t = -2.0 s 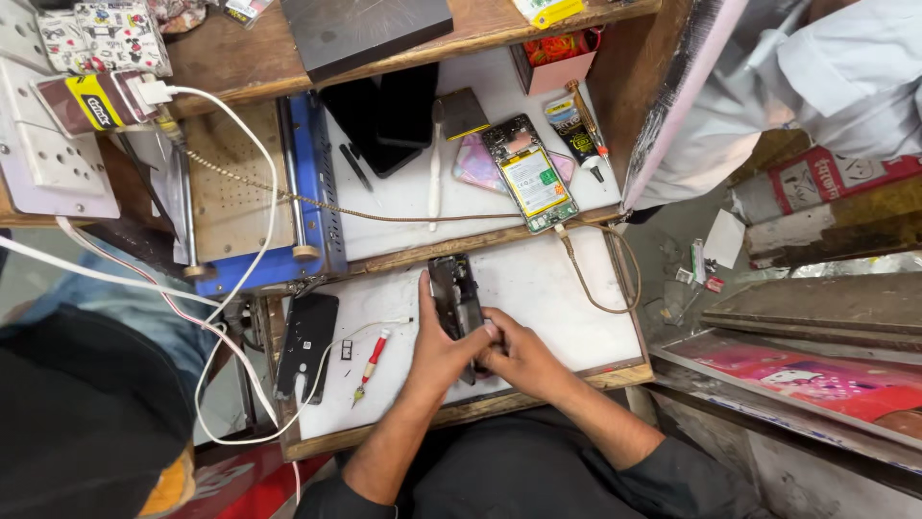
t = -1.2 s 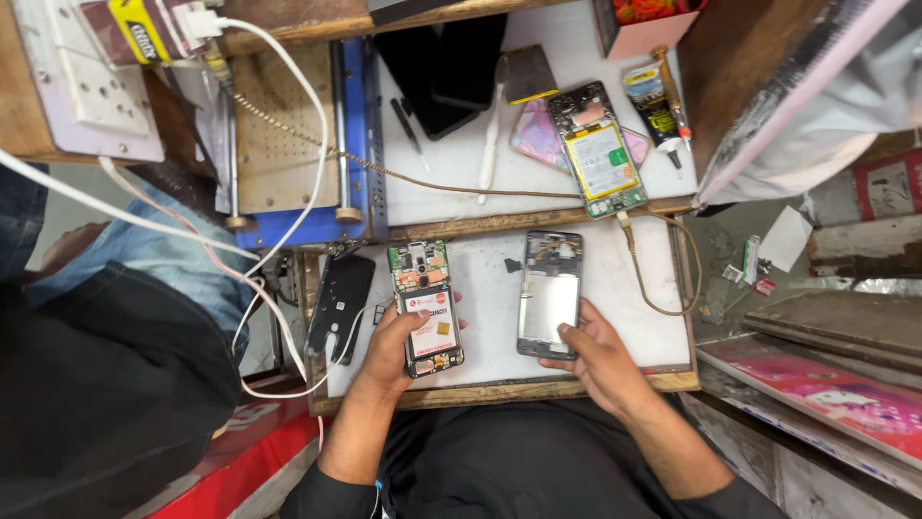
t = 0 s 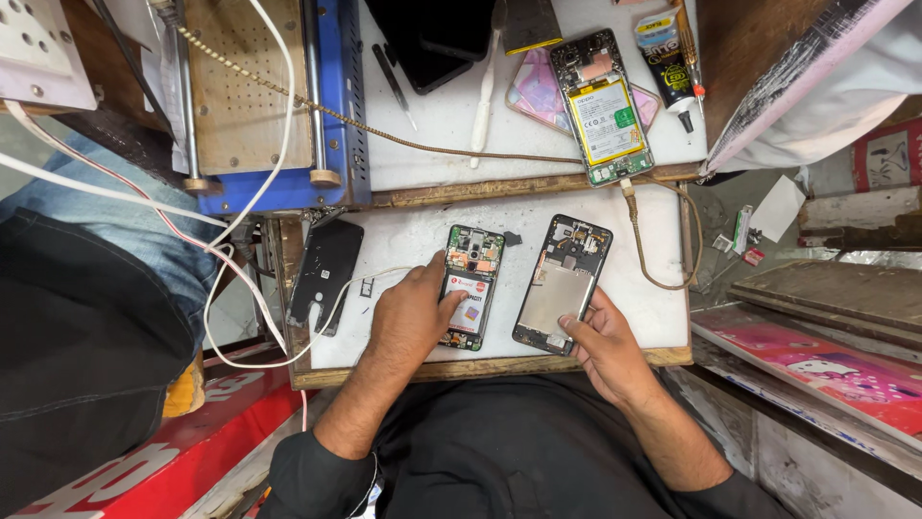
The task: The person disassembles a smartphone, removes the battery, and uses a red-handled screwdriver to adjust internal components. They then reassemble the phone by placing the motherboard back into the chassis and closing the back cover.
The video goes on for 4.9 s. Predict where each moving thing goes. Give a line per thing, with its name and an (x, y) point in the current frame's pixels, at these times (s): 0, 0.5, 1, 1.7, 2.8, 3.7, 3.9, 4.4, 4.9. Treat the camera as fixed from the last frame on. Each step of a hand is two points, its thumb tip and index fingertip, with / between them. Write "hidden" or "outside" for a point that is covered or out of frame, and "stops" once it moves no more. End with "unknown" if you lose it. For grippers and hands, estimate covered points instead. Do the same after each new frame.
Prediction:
opened smartphone with white-and-red battery: (468, 287) (459, 295) (490, 263) stops
black phone midframe with silver plate: (562, 284) (564, 282) (552, 281) (542, 276) (527, 269) (529, 261) stops
left hand: (463, 296)/(439, 253) (455, 293)/(445, 254) (514, 301)/(520, 282) (506, 296)/(511, 281) (495, 295)/(494, 289) (545, 298)/(548, 282) (545, 298)/(549, 284) (545, 300)/(543, 286) (537, 302)/(544, 280)
right hand: (562, 317)/(554, 280) (562, 312)/(554, 282) (547, 316)/(544, 285) (534, 316)/(535, 278) (575, 277)/(571, 244) (580, 279)/(582, 247) stops

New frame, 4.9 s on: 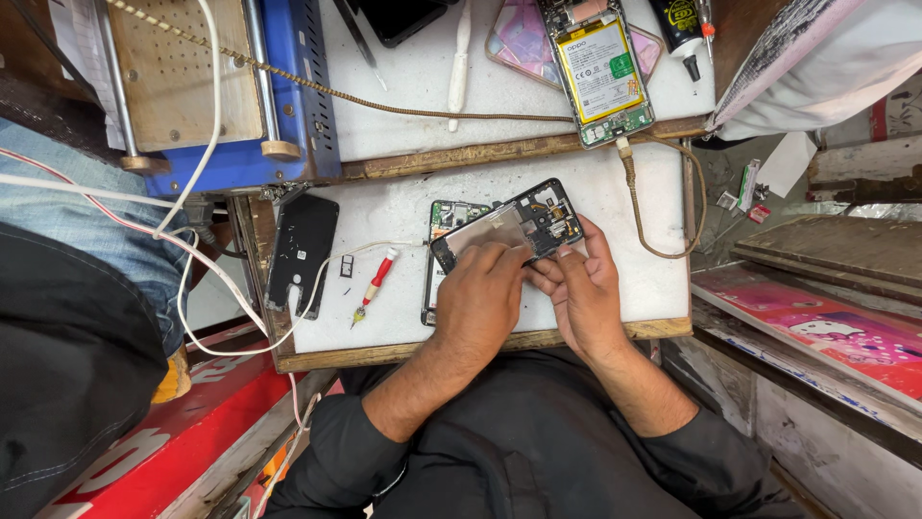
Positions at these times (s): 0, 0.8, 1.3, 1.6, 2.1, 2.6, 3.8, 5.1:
black phone midframe with silver plate: (507, 231) (502, 238) (519, 242) (525, 247) (544, 254) (559, 250) stops
left hand: (518, 275)/(524, 252) (523, 276)/(524, 259) (509, 245)/(500, 228) (513, 249)/(507, 239) (526, 262)/(522, 258) (497, 273)/(488, 263) (452, 302)/(450, 297) (450, 245)/(458, 233)
right hand: (563, 250)/(564, 217) (559, 252)/(561, 218) (569, 252)/(568, 222) (580, 254)/(576, 223) (599, 249)/(591, 223) (614, 238)/(609, 211) (487, 282)/(486, 282) (485, 242)/(497, 244)

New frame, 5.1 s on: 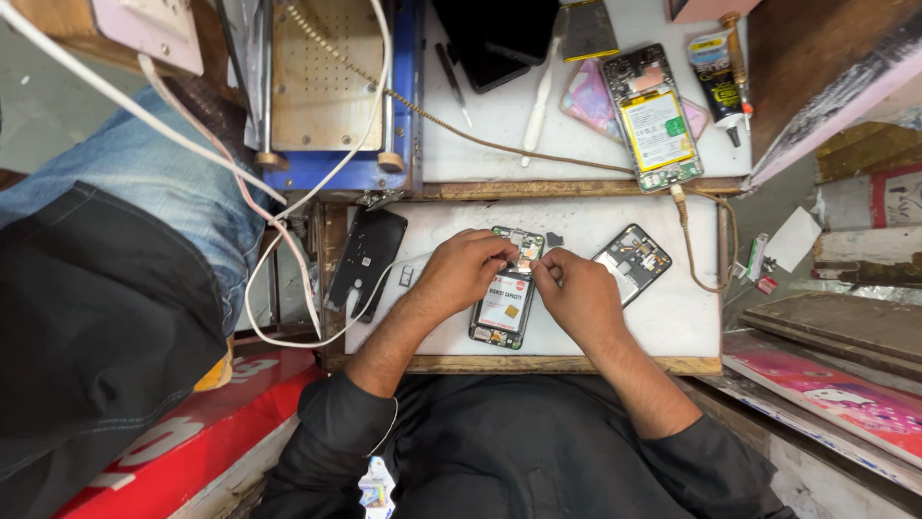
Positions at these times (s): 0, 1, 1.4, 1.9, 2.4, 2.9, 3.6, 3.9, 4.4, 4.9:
small dark gray phone part: (555, 239) (555, 239) (555, 239) (555, 239) (555, 239) (555, 239) (572, 236) (570, 238) (570, 238) (589, 227)
left hand: (503, 264)/(512, 254) (499, 289)/(517, 266) (504, 284)/(519, 264) (497, 290)/(518, 268) (477, 289)/(500, 261) (511, 292)/(513, 270) (567, 242)/(570, 222) (488, 301)/(471, 267) (478, 311)/(464, 282) (445, 308)/(437, 289)
right hand: (534, 266)/(543, 270) (544, 293)/(539, 272) (544, 294)/(538, 272) (542, 300)/(535, 274) (536, 302)/(524, 270) (654, 297)/(646, 279) (678, 302)/(674, 287) (674, 304)/(669, 290) (583, 255)/(583, 236) (591, 236)/(597, 222)

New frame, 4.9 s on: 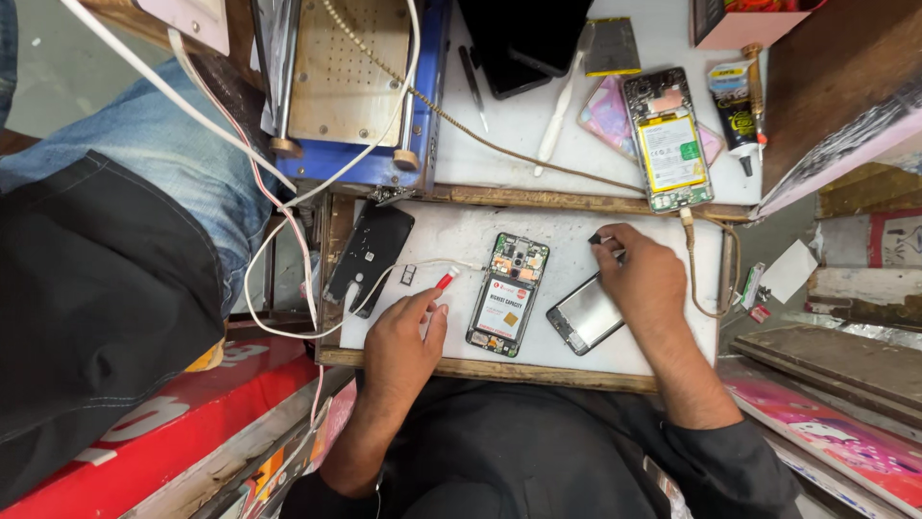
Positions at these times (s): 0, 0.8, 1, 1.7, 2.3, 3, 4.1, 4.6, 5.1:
opened smartphone with white-and-red battery: (507, 294) (507, 294) (519, 294) (503, 296) (504, 293) (507, 298) (476, 290) (505, 288) (505, 294)
black phone midframe with silver plate: (594, 306) (594, 306) (594, 306) (594, 306) (594, 306) (621, 298) (593, 304) (596, 303) (600, 306)
left hand: (443, 311)/(437, 291) (515, 334)/(489, 279) (524, 332)/(490, 270) (493, 311)/(491, 289) (494, 309)/(493, 290) (493, 313)/(493, 292) (466, 307)/(464, 282) (497, 308)/(495, 270) (497, 310)/(495, 274)
right hand: (595, 249)/(602, 235) (680, 305)/(683, 293) (682, 315)/(685, 302) (613, 279)/(614, 254) (606, 274)/(609, 260) (677, 273)/(668, 253) (647, 324)/(642, 296) (600, 336)/(603, 314) (634, 299)/(645, 271)

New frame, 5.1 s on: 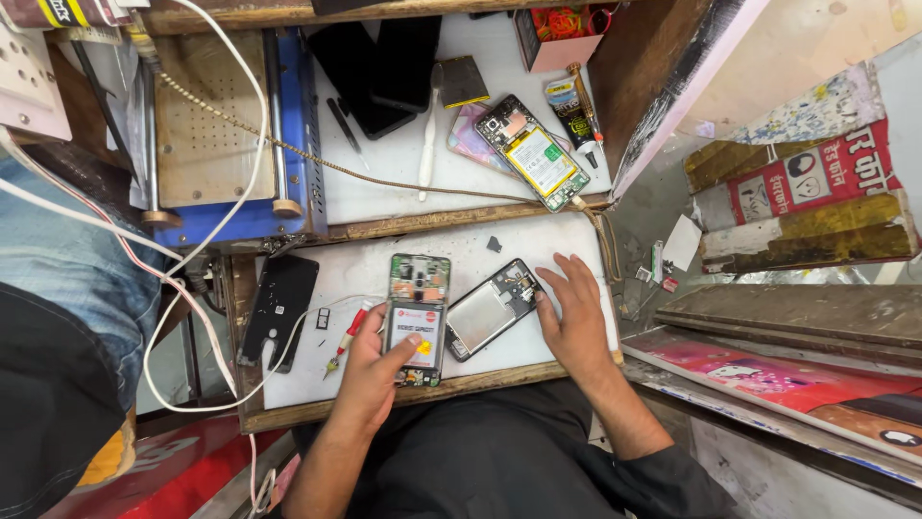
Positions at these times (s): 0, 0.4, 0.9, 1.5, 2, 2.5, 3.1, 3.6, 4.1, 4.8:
opened smartphone with white-and-red battery: (416, 320) (423, 318) (428, 324) (440, 319) (442, 322) (464, 286) (481, 311) (482, 324) (437, 313) (470, 299)
black phone midframe with silver plate: (491, 308) (487, 289) stops
left hand: (416, 339)/(409, 305) (424, 334)/(420, 303) (420, 311)/(428, 296) (443, 305)/(447, 296) (462, 312)/(444, 307) (472, 298)/(448, 286) (480, 322)/(473, 318) (468, 346)/(482, 312) (425, 314)/(439, 298) (460, 306)/(467, 285)
right hand: (539, 298)/(541, 270) (563, 300)/(576, 264) (568, 302)/(554, 295) (576, 306)/(564, 295) (543, 311)/(539, 291) (531, 305)/(534, 268) (534, 279)/(496, 279) (525, 301)/(501, 267) (539, 269)/(512, 259) (492, 287)/(465, 265)

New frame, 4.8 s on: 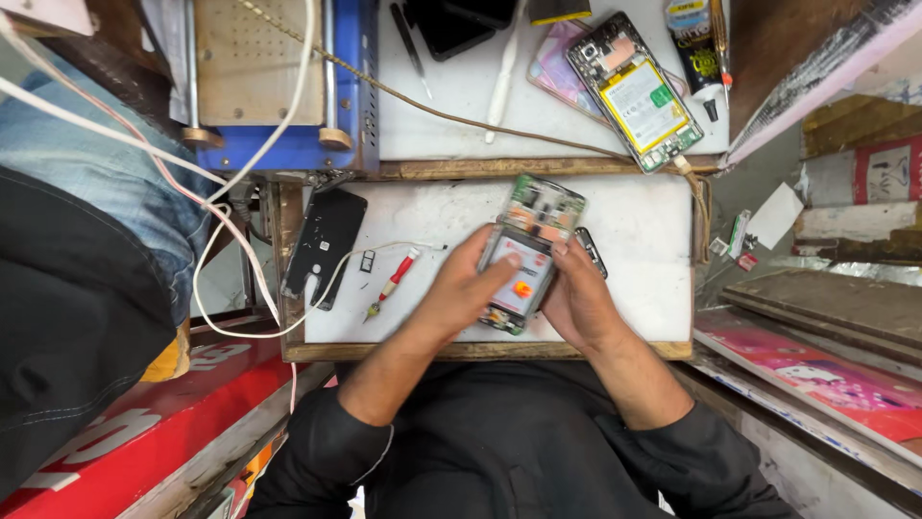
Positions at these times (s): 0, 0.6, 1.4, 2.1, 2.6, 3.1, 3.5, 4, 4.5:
opened smartphone with white-and-red battery: (527, 255) (629, 266) (546, 276) (540, 293) (525, 295) (520, 296) (516, 301) (515, 304) (501, 312)
left hand: (515, 261)/(525, 239) (534, 320)/(547, 296) (491, 268)/(506, 250) (502, 262)/(512, 248) (494, 284)/(496, 265) (500, 277)/(494, 272) (490, 285)/(489, 275) (494, 283)/(493, 264) (493, 292)/(487, 269)
right hand: (555, 246)/(525, 216) (646, 267)/(626, 209) (595, 235)/(553, 202) (584, 247)/(544, 217) (567, 253)/(528, 228) (557, 254)/(509, 250) (548, 260)/(503, 262) (546, 262)/(505, 254) (527, 269)/(498, 245)

